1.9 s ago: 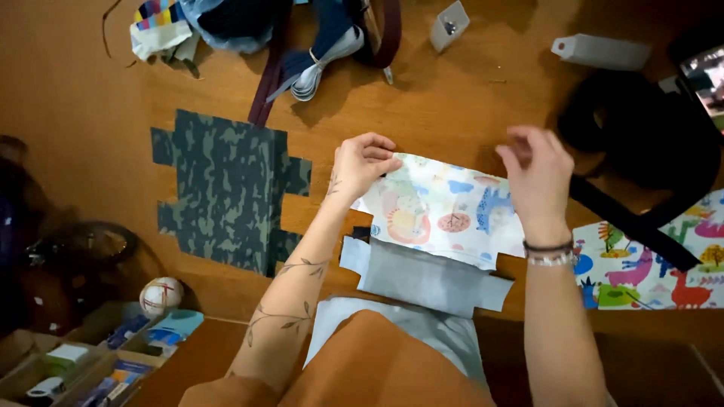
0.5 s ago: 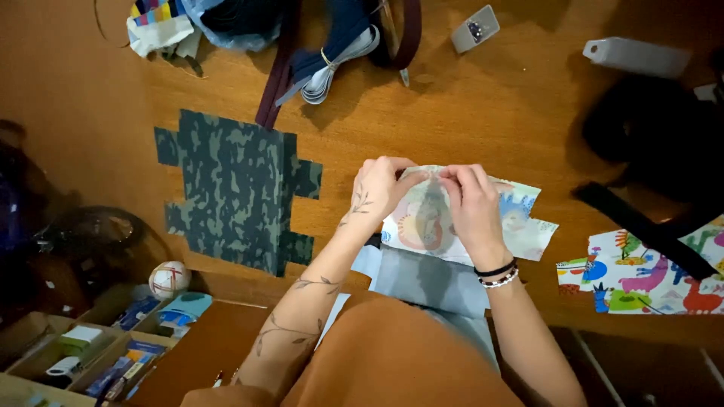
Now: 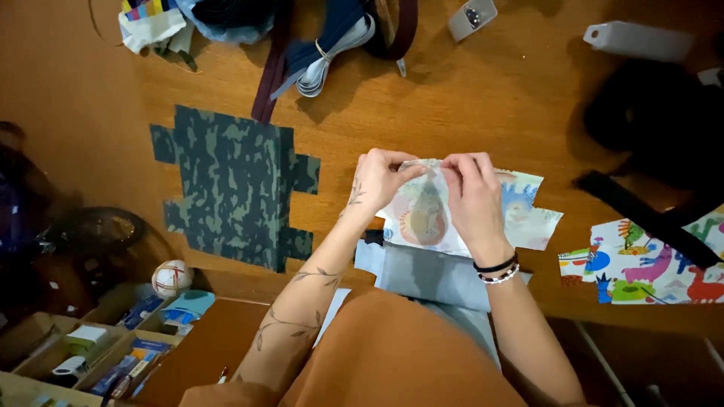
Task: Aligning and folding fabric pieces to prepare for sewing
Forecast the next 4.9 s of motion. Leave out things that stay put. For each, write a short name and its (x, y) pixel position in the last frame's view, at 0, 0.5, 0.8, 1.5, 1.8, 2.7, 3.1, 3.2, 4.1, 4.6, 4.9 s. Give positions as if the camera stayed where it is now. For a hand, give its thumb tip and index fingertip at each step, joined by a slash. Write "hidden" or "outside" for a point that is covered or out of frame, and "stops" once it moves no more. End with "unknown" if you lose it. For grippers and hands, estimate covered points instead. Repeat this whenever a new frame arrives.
pale printed fabric with grey lining: (443, 228) (440, 230) (438, 228) (447, 230) (451, 227) (469, 241) (469, 236) (471, 237) (468, 237) (464, 237) (461, 241)
left hand: (423, 170)/(421, 161) (422, 166)/(419, 160) (416, 167)/(422, 161) (420, 168)/(430, 160) (393, 151)/(399, 145) (487, 206)/(493, 191) (487, 178)/(483, 163) (492, 178)/(485, 171) (499, 177)/(503, 177) (472, 155)/(474, 157) (403, 145)/(402, 137)
right hand: (449, 168)/(447, 166) (444, 169)/(442, 164) (435, 166)/(438, 164) (433, 169)/(446, 154) (524, 88)/(529, 62) (518, 184)/(523, 183) (520, 182)/(523, 184) (522, 183)/(524, 184) (522, 183)/(523, 184) (553, 197)/(550, 185) (550, 191)/(563, 174)

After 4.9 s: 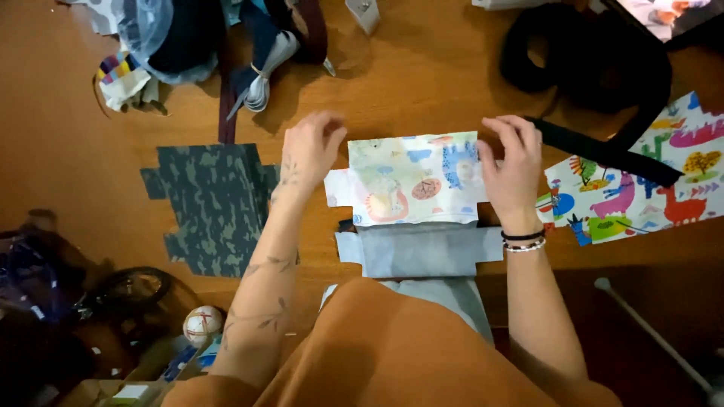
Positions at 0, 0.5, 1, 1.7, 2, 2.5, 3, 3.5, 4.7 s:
pale printed fabric with grey lining: (415, 206) (409, 213) (403, 261) outside (396, 263) (412, 214) (412, 208) (409, 206) (423, 239)
left hand: (347, 133)/(345, 127) (374, 230)/(375, 222) (360, 256)/(361, 256) outside (343, 346)/(342, 345) (420, 288)/(423, 278) (426, 295)/(443, 271) (431, 258)/(448, 239) (413, 282)/(422, 265)
right hand: (481, 141)/(486, 123) (441, 235)/(440, 212) (462, 256)/(459, 259) outside (389, 203)/(395, 190) (398, 137)/(397, 127) (405, 136)/(406, 123) (402, 153)/(401, 137) (428, 276)/(421, 267)

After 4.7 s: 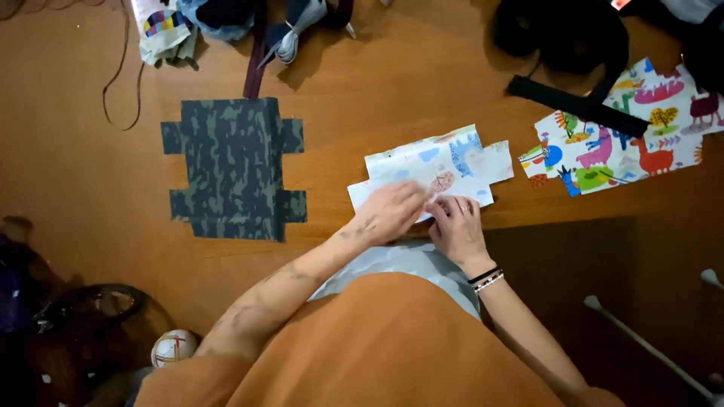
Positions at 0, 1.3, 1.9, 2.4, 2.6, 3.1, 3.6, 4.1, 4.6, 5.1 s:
pale printed fabric with grey lining: (433, 175) (398, 153) (263, 76) outside outside outside outside outside stops
left hand: (425, 214)/(434, 196) (361, 158)/(361, 146) (236, 142)/(231, 135) outside outside outside outside (106, 6)/outside (286, 156)/(250, 136) (295, 152)/(260, 132)
right hand: (436, 222)/(430, 211) (413, 162)/(427, 145) (258, 39)/(249, 32) outside outside outside (236, 53)/(226, 48) (253, 99)/(243, 98) (331, 165)/(328, 160) (483, 174)/(480, 169)

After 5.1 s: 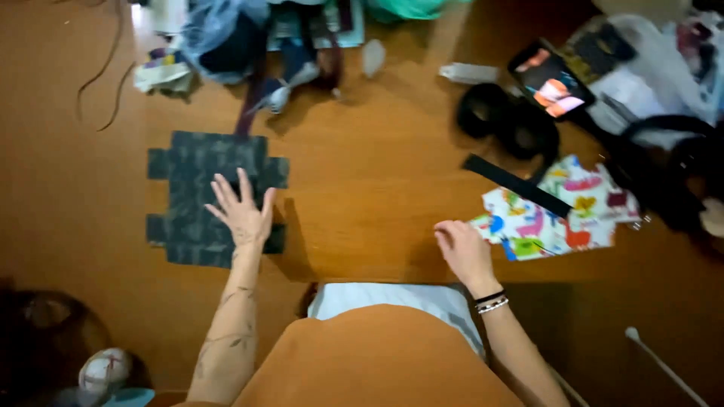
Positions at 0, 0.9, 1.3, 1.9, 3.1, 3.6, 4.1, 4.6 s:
fabric with pink and red llamas: (560, 215) (551, 204) (641, 239) (485, 142) (608, 241) stops
fabric with sun and cactus print: (482, 229) (490, 230) (503, 239) (396, 217) (376, 170) (379, 174) (384, 190) (384, 190)
black zipper strip: (518, 187) (518, 187) (518, 187) (518, 187) (518, 187) (514, 190) (430, 194) (400, 207)
left hand: (274, 192)/(243, 171) (484, 270)/(500, 244) (446, 257)/(448, 241) (353, 241)/(355, 224) (306, 205)/(306, 186) (353, 217)/(352, 194) (379, 239)/(371, 201) (372, 221)/(373, 219)
right hand: (438, 234)/(436, 229) (580, 235)/(596, 240) (705, 255)/(709, 255) (519, 162)/(517, 154) (657, 269)/(650, 266) (495, 181)/(511, 167) (436, 181)/(448, 182) (422, 188)/(426, 192)

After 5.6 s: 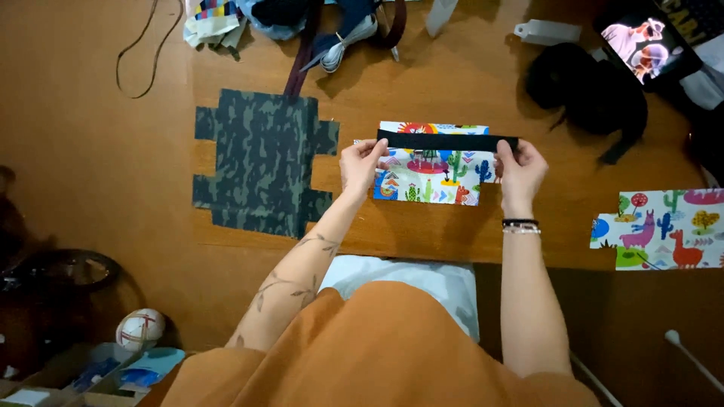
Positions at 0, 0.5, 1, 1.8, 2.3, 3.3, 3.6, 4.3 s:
black zipper strip: (447, 141) (439, 139) (441, 128) stops
small clear plastic pin box: (440, 16) (440, 16) (440, 16) (440, 16) (440, 16) (440, 16) (440, 16) (443, 78)
left hand: (384, 141)/(382, 144) (411, 164)/(413, 141) (430, 152)/(410, 119) (433, 154)/(408, 117) (434, 157)/(409, 118) (434, 157)/(405, 118) (436, 94)/(414, 55) (437, 73)/(451, 59)
right hand: (498, 142)/(502, 142) (493, 138)/(499, 137) (496, 130)/(501, 132) (496, 122)/(501, 126) (496, 124)/(502, 127) (510, 125)/(524, 118) (460, 46)/(474, 5) (451, 74)/(447, 63)

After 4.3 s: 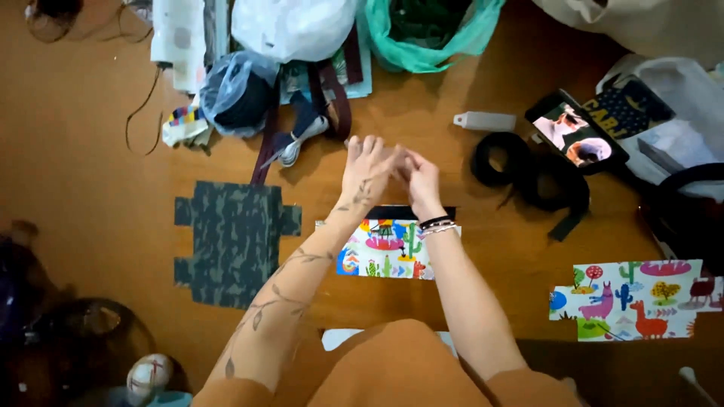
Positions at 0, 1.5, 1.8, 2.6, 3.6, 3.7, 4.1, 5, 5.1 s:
camouflage fabric with grey back: (235, 242) (235, 242) (235, 242) (235, 242) (226, 241) (229, 245) (329, 270) (394, 269) (395, 266)
small clear plastic pin box: (398, 161) (380, 152) (381, 143) (376, 115) stops
left hand: (386, 164)/(398, 152) (379, 162)/(381, 142) (378, 153)/(379, 133) (357, 160)/(339, 134) (247, 262)/(247, 255) (244, 272)/(244, 256) (300, 289)/(304, 269) (345, 263)/(340, 262) (345, 256)/(334, 253)
right hand: (405, 157)/(401, 147) (436, 153)/(433, 145) (448, 157)/(450, 151) (428, 197)/(429, 194) (327, 275)/(323, 269) (326, 272)/(327, 261) (358, 264)/(364, 240) (428, 257)/(445, 245) (426, 253)/(444, 242)

